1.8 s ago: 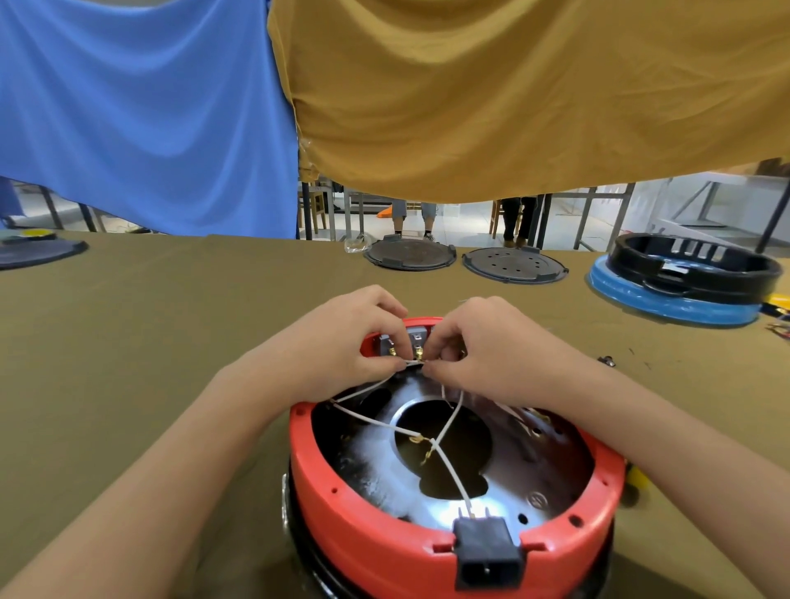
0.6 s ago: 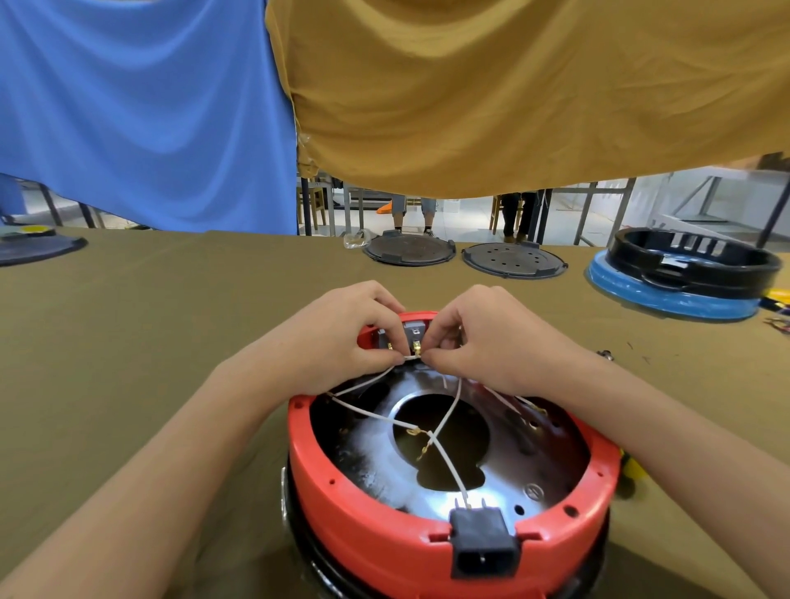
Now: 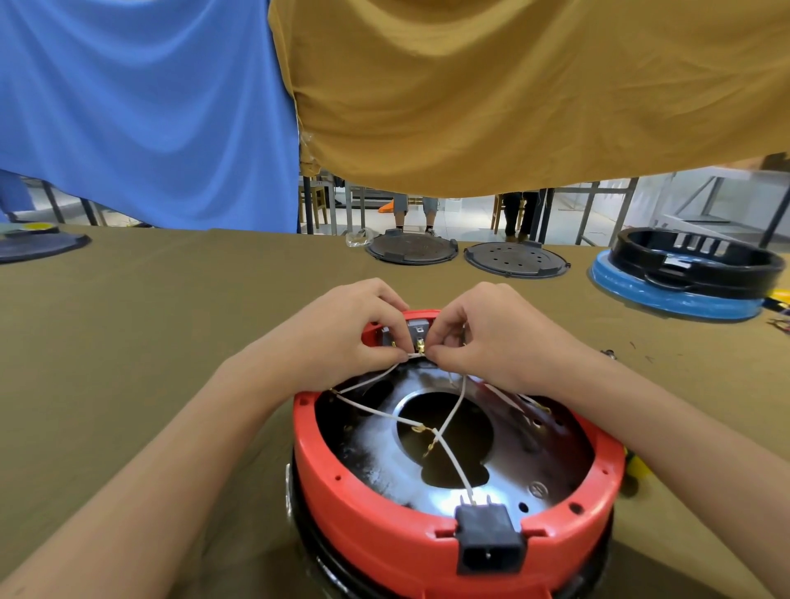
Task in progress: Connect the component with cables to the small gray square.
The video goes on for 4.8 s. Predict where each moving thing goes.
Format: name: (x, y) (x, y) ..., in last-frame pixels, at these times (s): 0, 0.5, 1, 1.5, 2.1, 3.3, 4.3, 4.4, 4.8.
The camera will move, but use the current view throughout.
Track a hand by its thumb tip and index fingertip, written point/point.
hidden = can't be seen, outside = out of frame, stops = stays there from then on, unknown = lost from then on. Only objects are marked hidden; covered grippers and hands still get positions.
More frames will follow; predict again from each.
left hand: (412, 355)/(416, 358) (410, 353)/(417, 359) (408, 353)/(413, 357) (410, 352)/(415, 356) (394, 350)/(417, 317) (396, 351)/(413, 323) (405, 357)/(418, 326) stops
right hand: (430, 350)/(426, 360) (429, 354)/(425, 362) (422, 355)/(429, 365) (429, 349)/(430, 360) (422, 347)/(414, 320) (426, 350)/(421, 323) (416, 357)/(412, 325) stops

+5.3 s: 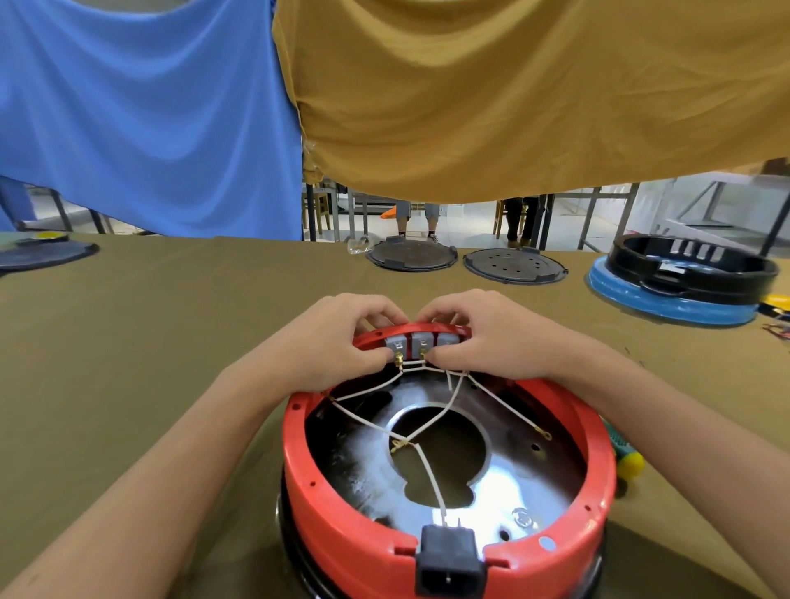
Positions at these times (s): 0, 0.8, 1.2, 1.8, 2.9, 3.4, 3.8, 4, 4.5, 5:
round red appliance housing with black base: (446, 469) (437, 468) (416, 466) (419, 459) (445, 459) stops
short white wire with brass ring terminal: hidden (587, 388) (587, 388) (587, 386) (445, 327) (448, 339) (443, 328) (441, 322) (451, 343) (462, 344)
left hand: (394, 352)/(414, 330) (389, 351)/(409, 329) (389, 341)/(405, 324) (384, 331)/(404, 320) (403, 324)/(415, 312) (424, 312)/(432, 298) (424, 308)/(427, 302) (419, 302)/(428, 298) (423, 311)/(427, 309) (389, 313)/(403, 298)
right hand: (427, 351)/(409, 331) (442, 302)/(424, 284) (558, 339)/(543, 335) (579, 364)/(579, 364) (439, 304)/(430, 278) (436, 317)/(424, 312) (438, 313)/(428, 307) (440, 313)/(432, 318) (436, 316)/(431, 322) (445, 325)/(444, 336)

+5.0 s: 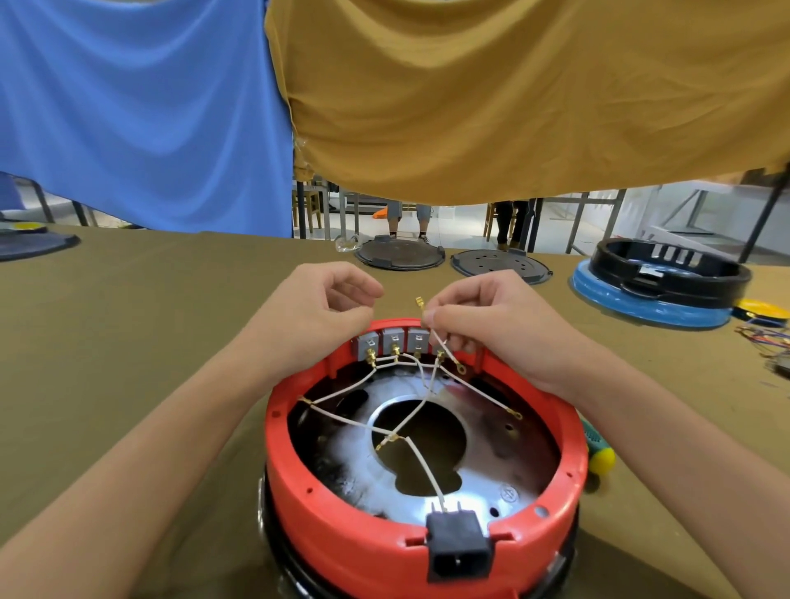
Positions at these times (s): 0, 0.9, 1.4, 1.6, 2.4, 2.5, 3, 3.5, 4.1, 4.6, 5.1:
round red appliance housing with black base: (425, 463) (414, 459) (411, 478) (437, 472) (457, 462) stops
short white wire with brass ring terminal: (441, 340) (441, 360) (437, 365) (444, 367) (364, 373) (364, 377) stops
left hand: (371, 309)/(385, 294) (311, 355)/(346, 336) (336, 359)/(346, 331) (353, 352)/(372, 331) (380, 345)/(408, 337) stops
right hand: (426, 321)/(424, 332) (418, 339)/(403, 326) (399, 352)/(396, 357) (400, 345)/(398, 350) (370, 369)/(366, 380) (374, 373)/(368, 382) (367, 375)/(365, 386) (355, 379)/(357, 386) (370, 377)/(370, 389) stops

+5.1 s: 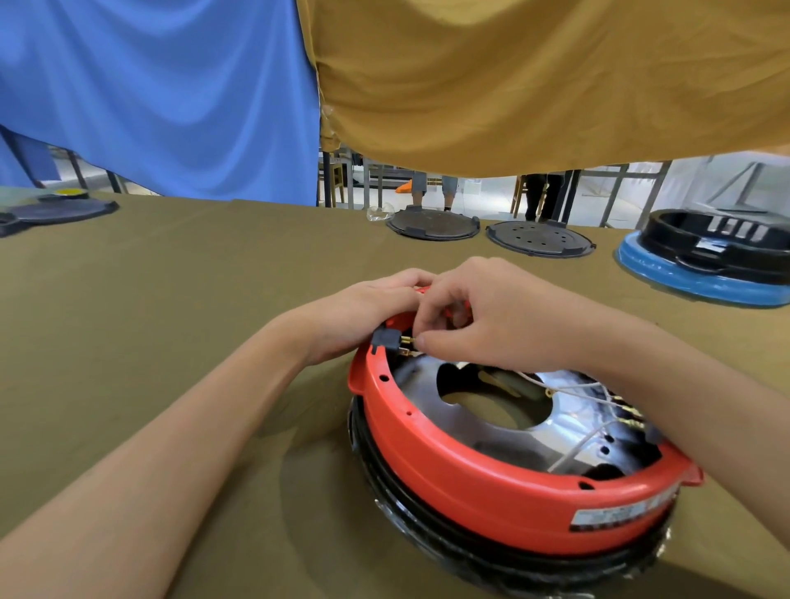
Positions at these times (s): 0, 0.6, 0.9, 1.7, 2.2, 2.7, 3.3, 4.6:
round red appliance housing with black base: (513, 432) (516, 430) (516, 430) (514, 429) (499, 424) (474, 416) (485, 418) (516, 422)
short white wire with brass ring terminal: (411, 341) (446, 336) (446, 336) (408, 342) (434, 335) stops
short white wire with brass ring terminal: hidden hidden hidden hidden hidden (633, 361) (631, 354) (471, 294)
left hand: (435, 304)/(458, 304) (432, 300)/(458, 290) (430, 299)/(459, 296) (430, 300)/(454, 307) (428, 303)/(452, 295) (404, 304)/(440, 280) (413, 305)/(446, 281) (452, 292)/(452, 283)
right hand: (419, 339)/(420, 355) (440, 273)/(431, 296) (449, 298)/(442, 311) (412, 338)/(411, 349) (452, 251)/(446, 270) (627, 319)/(630, 328) (617, 342)/(639, 355) (470, 284)/(468, 302)

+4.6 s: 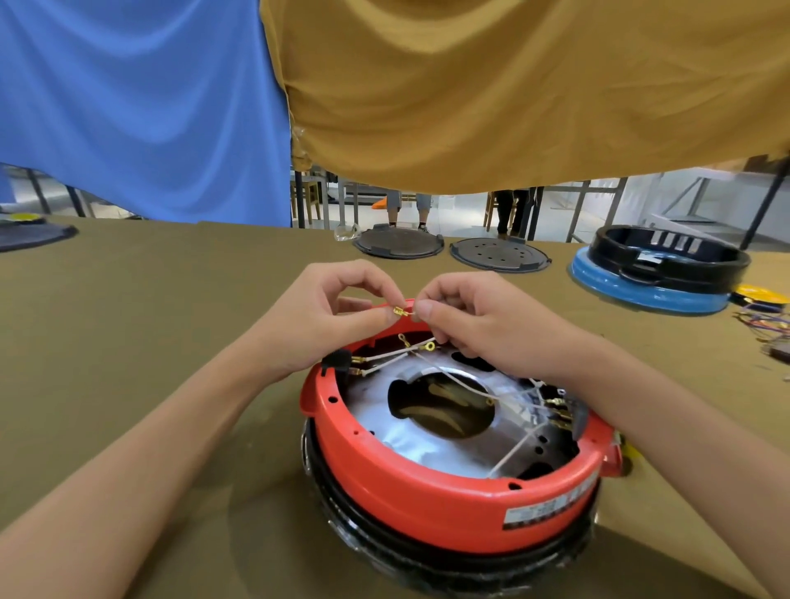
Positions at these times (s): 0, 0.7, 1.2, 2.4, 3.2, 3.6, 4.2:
round red appliance housing with black base: (457, 437) (457, 437) (459, 437) (458, 439) (387, 422) (411, 435) (442, 430)
short white wire with brass ring terminal: (416, 315) (418, 328) (382, 378) (397, 349) (471, 304) (467, 310) (446, 337)
left hand: (397, 313)/(399, 305) (374, 287)/(394, 280) (372, 320)/(401, 303) (368, 324)/(403, 298) (325, 309)/(348, 271) (357, 318)/(374, 318) (367, 305)/(376, 307)
right hand: (414, 306)/(414, 323) (407, 326)/(407, 330) (370, 376)/(371, 386) (381, 347)/(388, 360) (463, 294)/(462, 306) (458, 298)/(457, 307) (424, 309)/(428, 320)

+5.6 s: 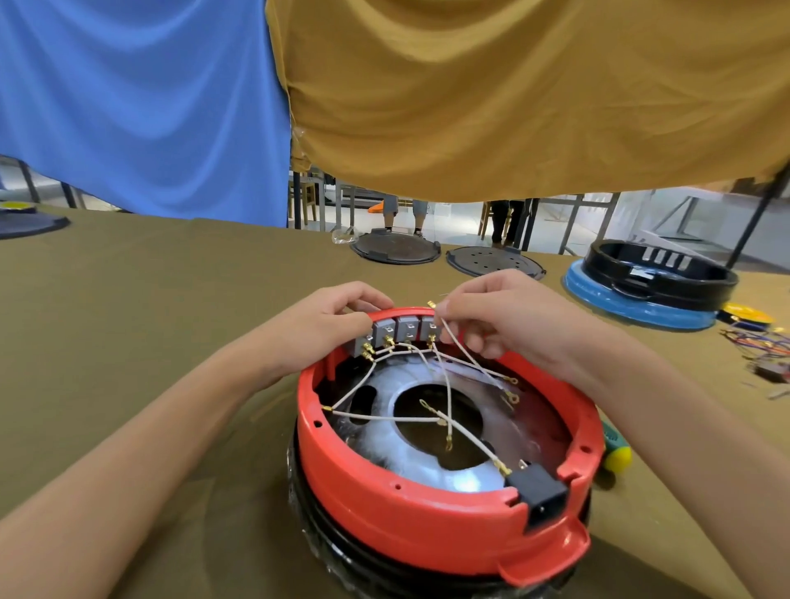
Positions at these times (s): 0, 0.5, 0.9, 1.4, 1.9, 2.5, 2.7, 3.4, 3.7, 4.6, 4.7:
round red appliance housing with black base: (447, 447) (445, 450) (446, 448) (451, 451) (453, 449) (451, 452) (450, 453) (453, 454) (459, 456) (428, 430) (420, 418)
short white wire with brass ring terminal: (469, 354) (431, 385) (421, 390) (423, 395) (421, 398) (441, 389) (440, 392) (446, 385) (452, 375) (423, 307) (421, 337)
left hand: (375, 323)/(398, 314) (366, 322)/(395, 313) (367, 321)/(395, 311) (368, 322)/(400, 309) (369, 321)/(400, 309) (373, 326)/(403, 313) (373, 325)/(403, 312) (376, 325)/(406, 308) (379, 330)/(391, 307) (331, 334)/(354, 307) (338, 317)/(351, 294)
right hand: (436, 314)/(436, 331) (422, 335)/(425, 344) (420, 352)/(444, 357) (419, 354)/(425, 356) (421, 354)/(422, 351) (429, 345)/(429, 349) (415, 340)/(428, 352) (421, 346)/(421, 350) (424, 328)/(431, 336) (413, 292)/(406, 296) (408, 331)/(402, 335)

